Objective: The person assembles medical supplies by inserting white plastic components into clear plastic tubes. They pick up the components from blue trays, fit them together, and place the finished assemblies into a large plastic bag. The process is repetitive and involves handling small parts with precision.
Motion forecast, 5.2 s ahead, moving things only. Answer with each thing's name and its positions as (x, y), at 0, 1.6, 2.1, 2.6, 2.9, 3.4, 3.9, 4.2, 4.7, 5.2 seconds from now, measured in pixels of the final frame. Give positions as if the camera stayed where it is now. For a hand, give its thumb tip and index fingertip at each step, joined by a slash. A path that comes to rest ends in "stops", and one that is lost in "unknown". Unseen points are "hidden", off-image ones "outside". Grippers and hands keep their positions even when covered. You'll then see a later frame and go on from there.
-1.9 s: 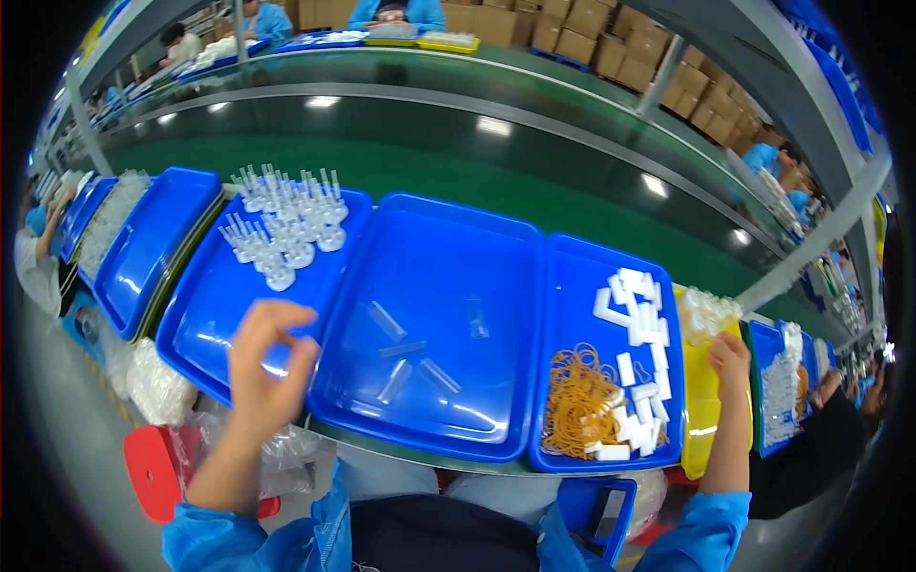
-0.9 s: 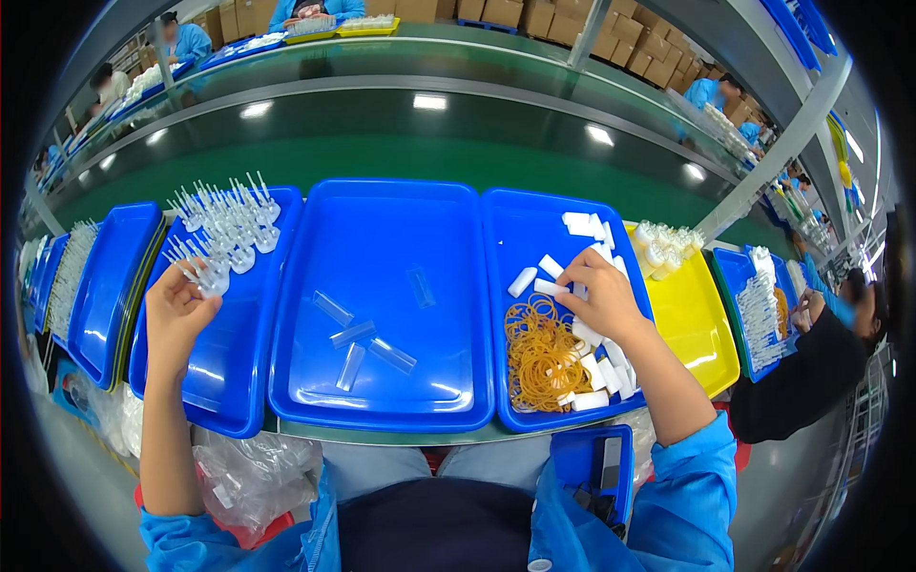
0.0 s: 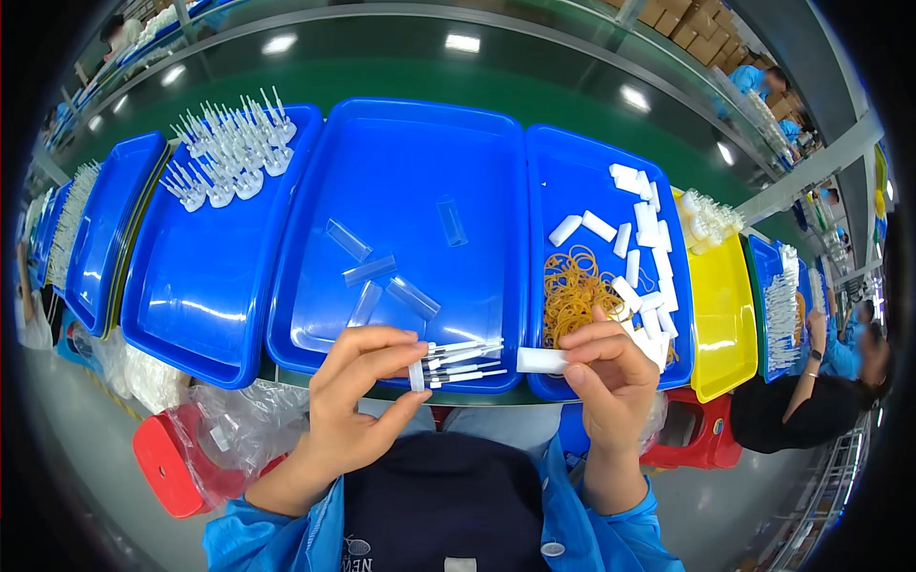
white round base with prongs: (452, 368) (464, 389) (461, 380) (460, 378) (461, 382) (453, 381) (455, 395) (464, 393) (457, 378) (458, 382)
white plastic sleeve: (544, 360) (481, 388) (467, 388) (469, 392) (472, 395) (470, 399) (478, 412) (480, 410) (465, 393) (472, 398)
white plastic sleeve: (668, 295) (668, 295) (668, 295) (651, 277) (580, 347) (521, 377) (474, 388) (477, 389) (464, 377) (465, 375)
white plastic sleeve: hidden hidden hidden hidden hidden hidden hidden hidden (638, 332) (564, 368)
left hand: (422, 392)/(423, 346) (454, 418)/(455, 364) (443, 410)/(439, 368) (438, 411)/(431, 351) (439, 413)/(433, 358) (440, 415)/(431, 360) (452, 423)/(449, 368) (450, 419)/(445, 364) (430, 408)/(425, 355) (436, 413)/(433, 357)
right hand: (559, 372)/(572, 357) (501, 406)/(505, 387) (554, 365)/(558, 347) (652, 290)/(654, 276) (599, 342)/(604, 331) (543, 381)/(534, 365) (498, 408)/(491, 384) (510, 404)/(510, 386) (634, 337)/(646, 330) (560, 379)/(574, 365)

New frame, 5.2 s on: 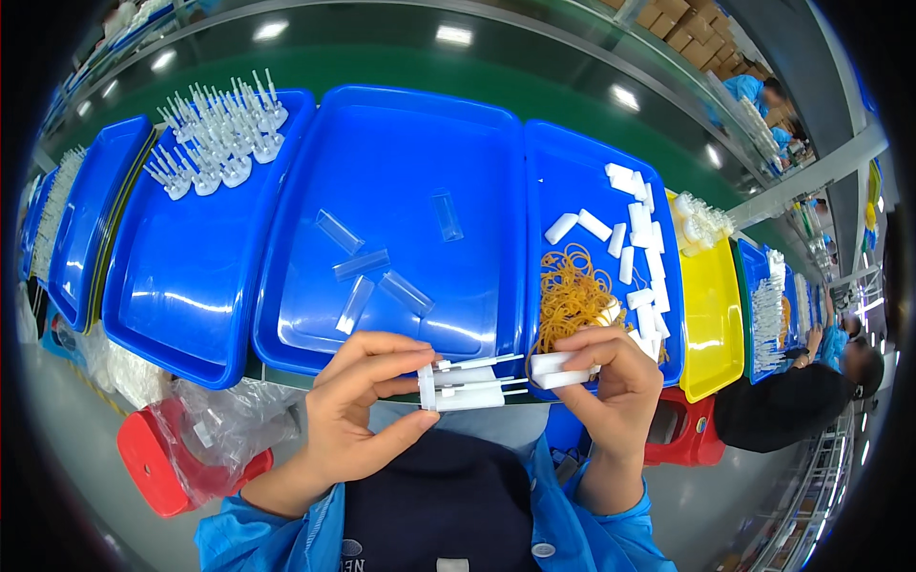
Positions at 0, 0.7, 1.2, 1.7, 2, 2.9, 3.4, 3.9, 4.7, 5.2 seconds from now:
white round base with prongs: (461, 385) (458, 386) (467, 391) (473, 400) (469, 394) (462, 389) (453, 371) (455, 371) (463, 376) (467, 377)
white plastic sleeve: (561, 369) (524, 381) (506, 383) (487, 390) (485, 384) (472, 385) (456, 359) (459, 356) hidden hidden
white plastic sleeve: (625, 265) (625, 265) (625, 265) (625, 265) (625, 265) (625, 265) (646, 257) (558, 345) (524, 369) (527, 373)
left hand: (432, 414)/(431, 357) (438, 414)/(433, 356) (445, 417)/(446, 360) (454, 425)/(457, 370) (452, 419)/(454, 362) (439, 415)/(437, 364) (428, 407)/(424, 358) (430, 408)/(427, 349) (438, 406)/(440, 349) (439, 408)/(441, 350)
right hand: (557, 379)/(572, 366) (536, 391)/(544, 383) (514, 403)/(527, 394) (488, 413)/(499, 397) (491, 405)/(493, 388) (594, 305)/(603, 289) (641, 269)/(653, 268) (552, 365)/(559, 349) (537, 380)/(537, 374) (539, 380)/(540, 370)

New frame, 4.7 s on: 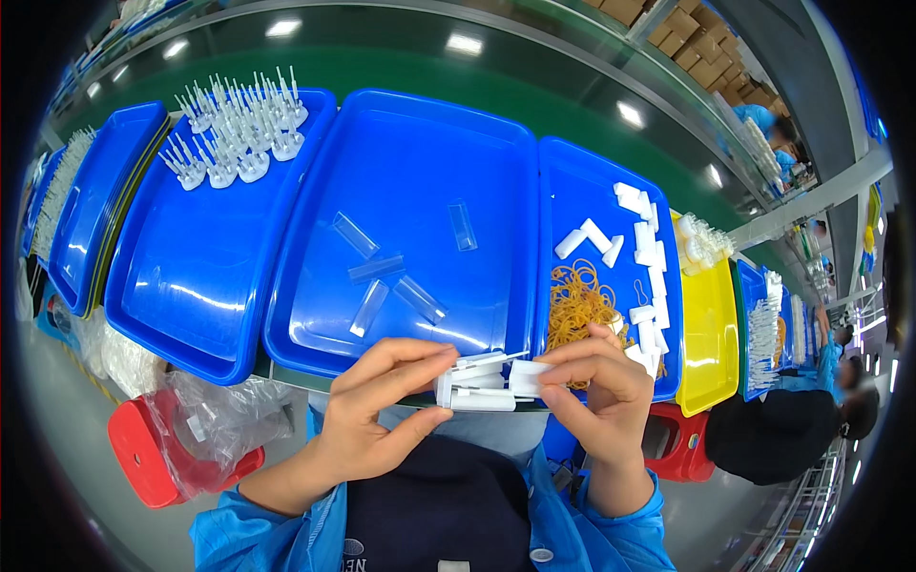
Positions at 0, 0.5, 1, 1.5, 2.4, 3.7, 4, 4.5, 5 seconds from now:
white round base with prongs: (474, 382) (477, 384) (487, 394) (479, 388) (459, 369) (461, 374) (478, 380) (428, 375) (368, 351)
white plastic sleeve: (532, 378) (534, 381) (508, 390) (491, 396) hidden hidden hidden hidden hidden
white plastic sleeve: hidden hidden hidden hidden (633, 300) (522, 373) (495, 377) (436, 375) hidden
clear plastic tube: (421, 299) (421, 299) (421, 299) (421, 299) (421, 299) (421, 299) (421, 299) (421, 299) (459, 297)
left hand: (448, 411)/(454, 355) (448, 412)/(454, 356) (458, 420)/(470, 364) (453, 415)/(458, 363) (432, 405)/(427, 344) (433, 408)/(434, 351) (453, 412)/(458, 353) (401, 403)/(391, 342) (357, 388)/(350, 330)
right hand: (544, 388)/(545, 382) (546, 389)/(548, 379) (520, 418)/(526, 396) (545, 380)/(543, 367) (642, 309)/(651, 288) (541, 382)/(537, 374) (523, 397)/(518, 388) (490, 361)/(485, 347) (482, 329)/(483, 309)

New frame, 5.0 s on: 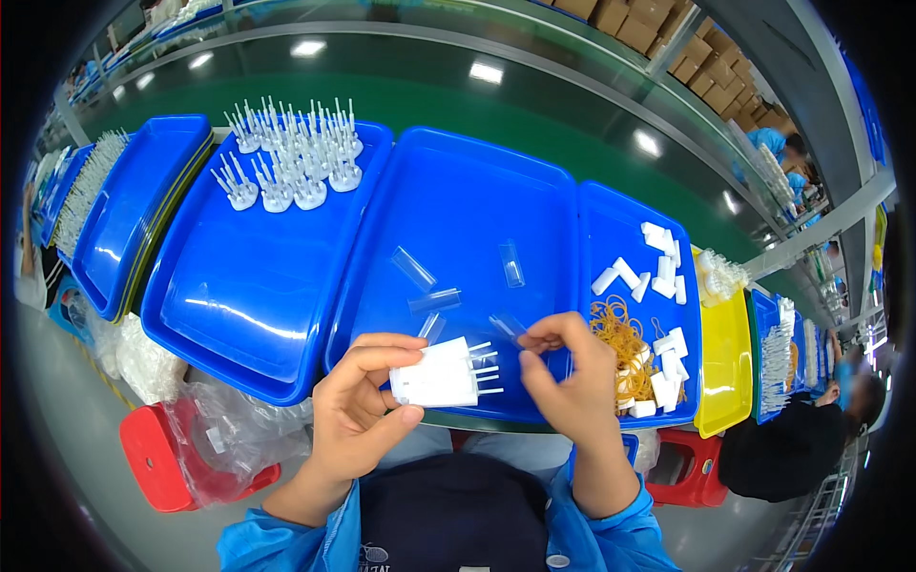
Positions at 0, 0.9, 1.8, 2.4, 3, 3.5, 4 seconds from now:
white round base with prongs: (435, 376) (496, 391) (503, 389) (503, 372) (386, 317) (441, 364) (467, 380)
clear plastic tube: (512, 329) (570, 396) (554, 376) (520, 364) hidden hidden hidden
clear plastic tube: (429, 330) (429, 330) (429, 330) (429, 330) (427, 341) (537, 347) (559, 369)
left hand: (422, 409)/(420, 357) (480, 420)/(487, 376) (491, 428)/(507, 382) (491, 401)/(477, 349) (377, 360)/(348, 295) (430, 398)/(429, 339) (452, 413)/(460, 363)
right hand: (530, 358)/(533, 340) (585, 395)/(589, 377) (562, 381)/(571, 359) (479, 398)/(540, 342) (467, 367)/(439, 335) (522, 365)/(543, 346) (563, 374)/(569, 354)

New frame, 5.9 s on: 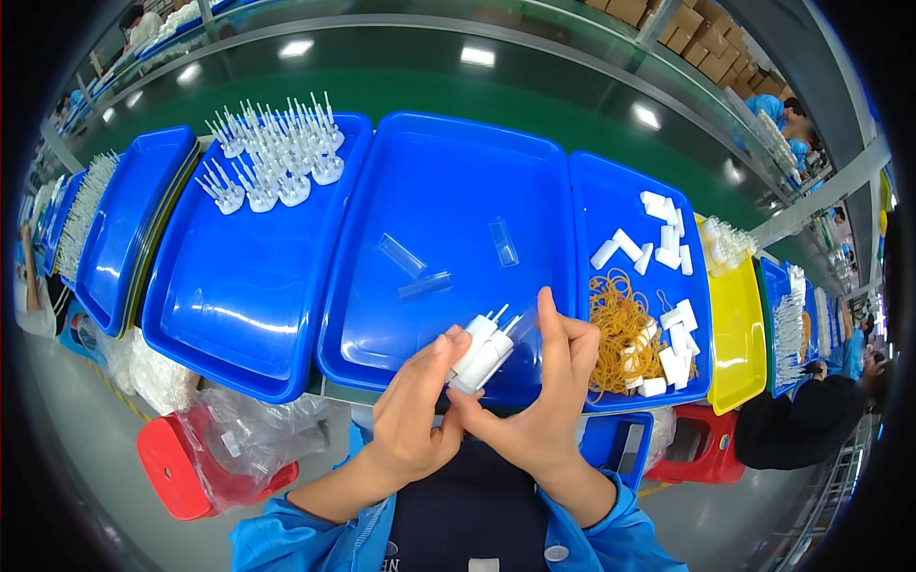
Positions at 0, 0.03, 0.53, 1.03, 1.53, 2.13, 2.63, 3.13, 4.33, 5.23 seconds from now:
white round base with prongs: (479, 355) (478, 354) (479, 355) (356, 321) (424, 358) (458, 376) (463, 378) (467, 375) (470, 358) (418, 354)
clear plastic tube: (521, 327) (520, 327) (487, 350) hidden hidden hidden hidden hidden hidden hidden
clear plastic tube: (425, 285) (425, 285) (425, 285) (429, 284) (525, 331) (549, 349) (533, 371) (530, 368) (485, 357) hidden
clear plastic tube: (502, 242) (502, 242) (502, 242) (502, 242) (502, 242) (502, 242) (502, 242) (502, 242) (502, 242) (529, 315)
left hand: (472, 389)/(456, 339) (471, 387)/(454, 340) (467, 383)/(462, 341) (362, 364)/(325, 306) (416, 390)/(408, 333) (448, 410)/(452, 363) (453, 410)/(457, 366) (454, 409)/(471, 371) (471, 387)/(443, 328) (417, 385)/(405, 327)
right hand: (457, 393)/(550, 291) (456, 393)/(548, 291) (459, 384)/(512, 317) (434, 328)/(432, 272) (528, 353)/(521, 319) (568, 346)/(560, 335) (538, 367)/(538, 355) (538, 365)/(540, 352) (450, 390)/(502, 314) (519, 333)/(538, 308)

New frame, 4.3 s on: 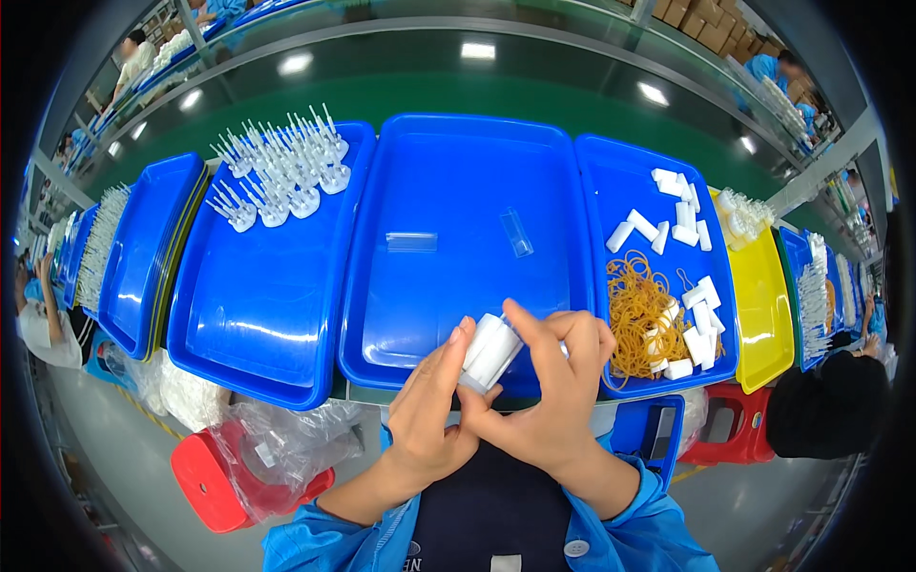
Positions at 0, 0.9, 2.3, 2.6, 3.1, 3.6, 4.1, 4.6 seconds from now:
white round base with prongs: (488, 353) (436, 353) (491, 374) (487, 377) (499, 377) (494, 356) (383, 327) (376, 341)
clear plastic tube: (515, 233) (542, 305) (564, 354) (557, 361) (553, 347) (532, 322) hidden hidden
clear plastic tube: (411, 242) (411, 242) (411, 242) (411, 242) (411, 242) (411, 242) (411, 242) (447, 280)
left hand: (492, 382)/(457, 325) (437, 384)/(420, 327) (486, 406)/(485, 352) (481, 410)/(494, 369) (491, 409)/(498, 365) (494, 383)/(474, 341) (393, 363)/(350, 316) (379, 380)/(357, 341)
right hand: (471, 386)/(515, 306) (535, 324)/(552, 297) (569, 358)/(572, 338) (560, 363)/(564, 341) (557, 347)/(570, 313) (471, 393)/(546, 298) (448, 337)/(463, 253) (476, 297)/(482, 284)

